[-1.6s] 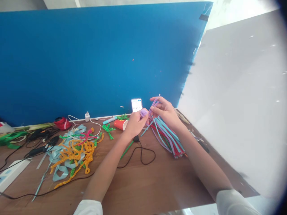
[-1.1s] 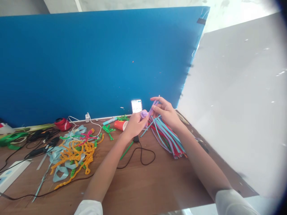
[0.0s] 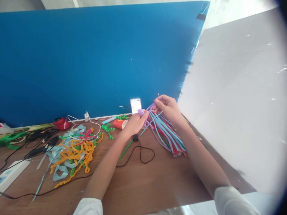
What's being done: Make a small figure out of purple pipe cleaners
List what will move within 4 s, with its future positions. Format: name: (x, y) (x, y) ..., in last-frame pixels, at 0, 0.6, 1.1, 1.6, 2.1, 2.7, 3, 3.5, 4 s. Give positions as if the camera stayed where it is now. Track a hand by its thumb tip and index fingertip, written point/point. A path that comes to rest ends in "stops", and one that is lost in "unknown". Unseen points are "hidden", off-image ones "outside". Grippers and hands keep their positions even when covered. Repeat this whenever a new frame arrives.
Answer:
left hand: (148, 111)/(147, 119) (143, 107)/(147, 109) (143, 106)/(144, 113) (146, 108)/(144, 116) (144, 109)/(143, 116) (143, 110)/(141, 116) (144, 112)/(142, 120) (145, 114)/(145, 120) (147, 111)/(145, 119)
right hand: (154, 100)/(155, 103) (146, 105)/(148, 109) (142, 109)/(144, 111) (144, 107)/(147, 110) (147, 105)/(145, 107) (147, 106)/(145, 109) (146, 113)/(145, 115) (148, 112)/(147, 110) (146, 112)/(146, 111)

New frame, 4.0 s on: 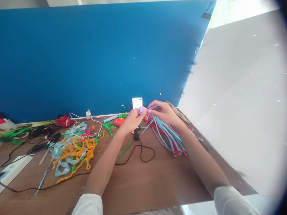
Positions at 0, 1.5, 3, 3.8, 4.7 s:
purple pipe cleaner figure: (143, 112) (140, 109) (146, 112) (149, 113) (151, 110)
left hand: (149, 110)/(147, 119) (142, 104)/(146, 99) (145, 119)/(144, 123) (146, 117)/(144, 124) (144, 118)/(148, 120)
right hand: (148, 111)/(147, 110) (146, 112)/(145, 115) (148, 116)/(148, 119) (153, 114)/(153, 117) (156, 109)/(155, 112)

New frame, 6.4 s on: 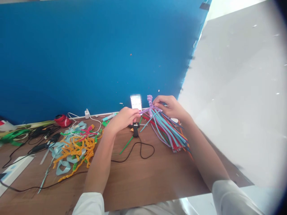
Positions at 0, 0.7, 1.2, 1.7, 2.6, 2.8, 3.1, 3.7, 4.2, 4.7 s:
purple pipe cleaner figure: (151, 106) (150, 108) (144, 113) (144, 114) (142, 114) (141, 113) (145, 114) (145, 116) (145, 114) (144, 112)
left hand: (138, 115)/(136, 121) (138, 118)/(138, 121) (144, 106)/(144, 103) (146, 108)/(141, 107) (144, 106)/(139, 109) (142, 104)/(136, 107) (146, 108)/(140, 111) (146, 108)/(141, 110) (144, 107)/(141, 108) (142, 104)/(138, 106)
right hand: (155, 104)/(155, 108) (155, 105)/(154, 108) (148, 111)/(149, 114) (148, 111)/(149, 113) (149, 109)/(149, 111) (148, 112)/(148, 112) (149, 111)/(148, 113) (147, 112)/(150, 115) (145, 106)/(148, 112) (145, 105)/(151, 105)

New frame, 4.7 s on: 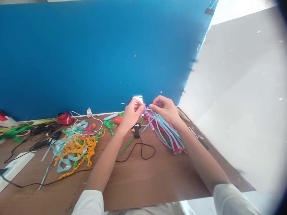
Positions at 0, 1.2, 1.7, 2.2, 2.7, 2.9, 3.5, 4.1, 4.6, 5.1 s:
left hand: (146, 105)/(141, 107) (148, 110)/(148, 112) (148, 109)/(147, 111) (147, 108)/(146, 110) (145, 106)/(145, 110) (145, 106)/(145, 109) (147, 110)/(148, 108) (148, 110)/(146, 112) (150, 113)/(146, 113) (149, 115)/(147, 115)
right hand: (148, 105)/(154, 106) (149, 113)/(148, 114) (150, 113)/(146, 113) (149, 110)/(147, 111) (149, 111)/(145, 112) (148, 112)/(145, 114) (149, 110)/(148, 112) (149, 107)/(149, 109) stops

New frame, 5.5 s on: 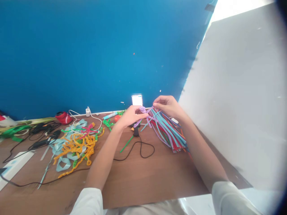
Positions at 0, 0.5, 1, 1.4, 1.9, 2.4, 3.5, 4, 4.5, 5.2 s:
purple pipe cleaner figure: (145, 112) (145, 112) (145, 111) (146, 111) (145, 110) (146, 110) (146, 108) (151, 110) (151, 111) (148, 105)
left hand: (149, 115)/(145, 116) (148, 115)/(145, 116) (149, 115)/(144, 116) (148, 115)/(145, 116) (149, 113)/(145, 115) (146, 112)/(145, 115) (146, 106)/(144, 112) (146, 108)/(147, 109) (144, 109)/(145, 111) (146, 107)/(145, 109)
right hand: (153, 105)/(154, 106) (153, 105)/(156, 107) (149, 111)/(145, 112) (148, 112)/(147, 112) (149, 112)/(146, 113) (149, 110)/(150, 114) (148, 105)/(151, 112) (150, 110)/(152, 111) (148, 111)/(154, 112) (148, 107)/(151, 110)

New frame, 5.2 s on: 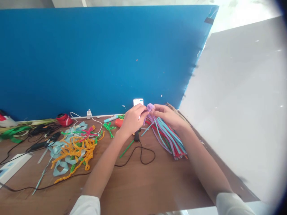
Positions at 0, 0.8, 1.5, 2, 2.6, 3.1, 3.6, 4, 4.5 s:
purple pipe cleaner figure: (150, 110) (145, 114) (149, 111) (149, 110) (145, 111) (146, 110) (144, 112) (145, 110) (146, 108)
left hand: (148, 112)/(147, 115) (148, 110)/(143, 120) (148, 112)/(147, 116) (150, 111)/(148, 115) (147, 109)/(146, 115) (148, 111)/(149, 111) (148, 109)/(145, 117) (147, 107)/(146, 113) (146, 109)/(147, 111)
right hand: (150, 112)/(152, 115) (150, 115)/(150, 119) (151, 110)/(152, 116) (151, 113)/(154, 117) (149, 111)/(148, 113) (149, 109)/(149, 108) (149, 111)/(147, 110) (153, 113)/(148, 115) (151, 106)/(147, 108)

